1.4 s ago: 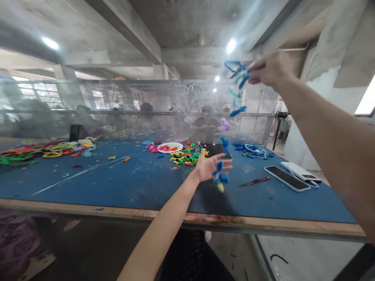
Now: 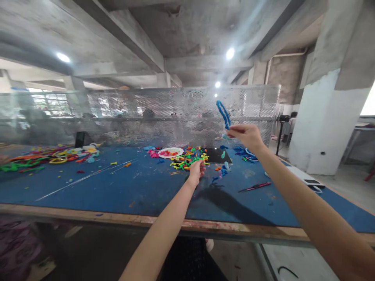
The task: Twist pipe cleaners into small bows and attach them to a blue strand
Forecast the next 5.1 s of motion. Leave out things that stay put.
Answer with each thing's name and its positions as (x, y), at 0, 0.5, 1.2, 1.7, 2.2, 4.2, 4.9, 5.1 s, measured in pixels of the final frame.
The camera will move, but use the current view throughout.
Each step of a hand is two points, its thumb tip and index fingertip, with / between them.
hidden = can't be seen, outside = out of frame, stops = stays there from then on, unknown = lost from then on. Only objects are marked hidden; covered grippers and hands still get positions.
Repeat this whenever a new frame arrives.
blue pipe cleaner ring with dangling bows: (224, 116) (194, 127) (244, 72) (239, 67) (225, 81) (233, 156) stops
green pipe cleaner bow on clear thread: hidden hidden hidden hidden hidden hidden (200, 144) (201, 155)
left hand: (201, 156)/(203, 157) (193, 153)/(195, 154) (223, 156)/(225, 156) (196, 161)/(199, 161) (190, 160)/(192, 159) (201, 167)/(202, 163) (199, 164)/(198, 158) (196, 162)/(195, 157)
right hand: (228, 129)/(228, 127) (217, 133)/(216, 133) (243, 85)/(245, 82) (235, 80)/(235, 78) (223, 90)/(223, 89) unknown

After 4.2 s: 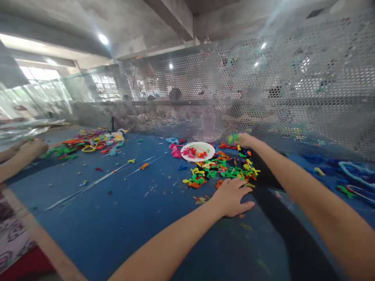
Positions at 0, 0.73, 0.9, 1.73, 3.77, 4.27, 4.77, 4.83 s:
green pipe cleaner bow on clear thread: hidden (261, 167) (267, 199) (244, 229) hidden hidden hidden hidden
left hand: (257, 208)/(254, 193) (251, 200)/(249, 184) (247, 198)/(245, 184) (266, 208)/(265, 208) (223, 195)/(218, 185) (215, 193)/(211, 185) unknown

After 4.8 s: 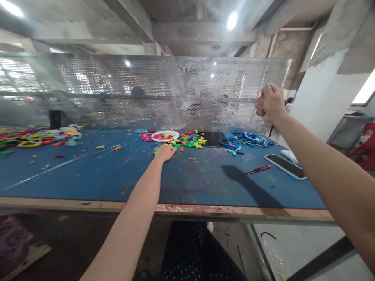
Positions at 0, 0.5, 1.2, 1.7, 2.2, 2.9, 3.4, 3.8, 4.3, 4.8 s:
green pipe cleaner bow on clear thread: hidden hidden hidden (157, 151) (159, 151) (159, 151) (159, 151) (160, 151) (161, 150) (166, 148)
right hand: (264, 85)/(264, 92) (258, 87)/(256, 97) (237, 162)/(237, 162) (242, 127)/(237, 136) (240, 133)/(235, 133) (254, 137)/(250, 136) (231, 135)/(226, 137) (210, 150)/(208, 151) (220, 140)/(217, 141) (257, 130)/(255, 127)

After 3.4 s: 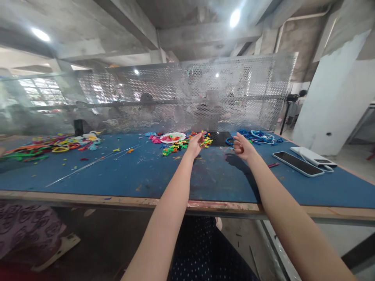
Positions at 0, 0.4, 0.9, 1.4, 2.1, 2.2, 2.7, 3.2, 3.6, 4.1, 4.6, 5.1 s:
green pipe cleaner bow on clear thread: (168, 151) (168, 151) (169, 150) (174, 148) (194, 150) (196, 151) (192, 151) (196, 146) (189, 148) (186, 148) (175, 153) (175, 155)
left hand: (203, 132)/(205, 133) (217, 144)/(218, 145) (206, 138)/(205, 138) (169, 146)/(165, 143) (196, 139)/(197, 139) (199, 139)/(202, 141) (193, 137)/(197, 139) (197, 140)/(200, 141) (191, 137)/(193, 138) (186, 138)/(187, 137) (171, 137)/(167, 135) (219, 158)/(217, 156)
right hand: (235, 134)/(230, 135) (215, 148)/(213, 150) (224, 138)/(222, 140) (261, 127)/(259, 124) (224, 134)/(219, 135) (210, 143)/(207, 143) (209, 145)/(206, 149) (210, 144)/(206, 148) (210, 143)/(207, 147) (238, 129)/(232, 132) (235, 132)/(232, 133) (220, 135)/(218, 135)

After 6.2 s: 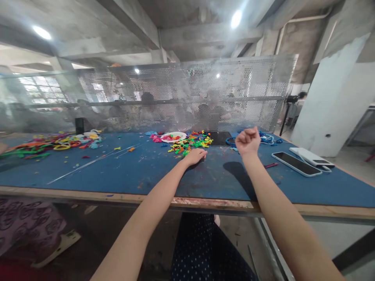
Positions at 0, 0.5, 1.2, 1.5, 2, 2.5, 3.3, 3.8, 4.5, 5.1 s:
left hand: (208, 156)/(207, 154) (212, 157)/(211, 155) (209, 155)/(208, 154) (203, 154)/(202, 151) (202, 153)/(201, 150) (200, 153)/(200, 149) (199, 147)/(197, 143) (206, 148)/(206, 146) (209, 142)/(207, 139) (211, 145)/(211, 144)
right hand: (254, 124)/(249, 131) (222, 133)/(225, 129) (221, 131)/(216, 133) (225, 131)/(222, 132) (202, 149)/(202, 149) (211, 134)/(207, 139) (222, 135)/(222, 134) (197, 151)/(196, 153) (204, 145)/(204, 142) (214, 149)/(216, 147)

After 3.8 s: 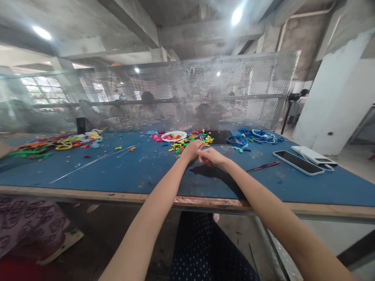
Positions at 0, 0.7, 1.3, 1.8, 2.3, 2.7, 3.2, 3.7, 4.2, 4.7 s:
left hand: (207, 147)/(207, 145) (210, 140)/(208, 138) (212, 144)/(213, 143) (203, 144)/(203, 143) (215, 146)/(215, 148) (221, 148)/(220, 150) (223, 159)/(222, 159) (221, 156)/(217, 155) (221, 156)/(219, 157) (219, 162)/(215, 166)
right hand: (198, 150)/(197, 153) (205, 144)/(205, 141) (215, 148)/(217, 146) (218, 147)/(220, 145) (216, 147)/(219, 145) (221, 147)/(224, 145) (221, 151)/(223, 148) unknown

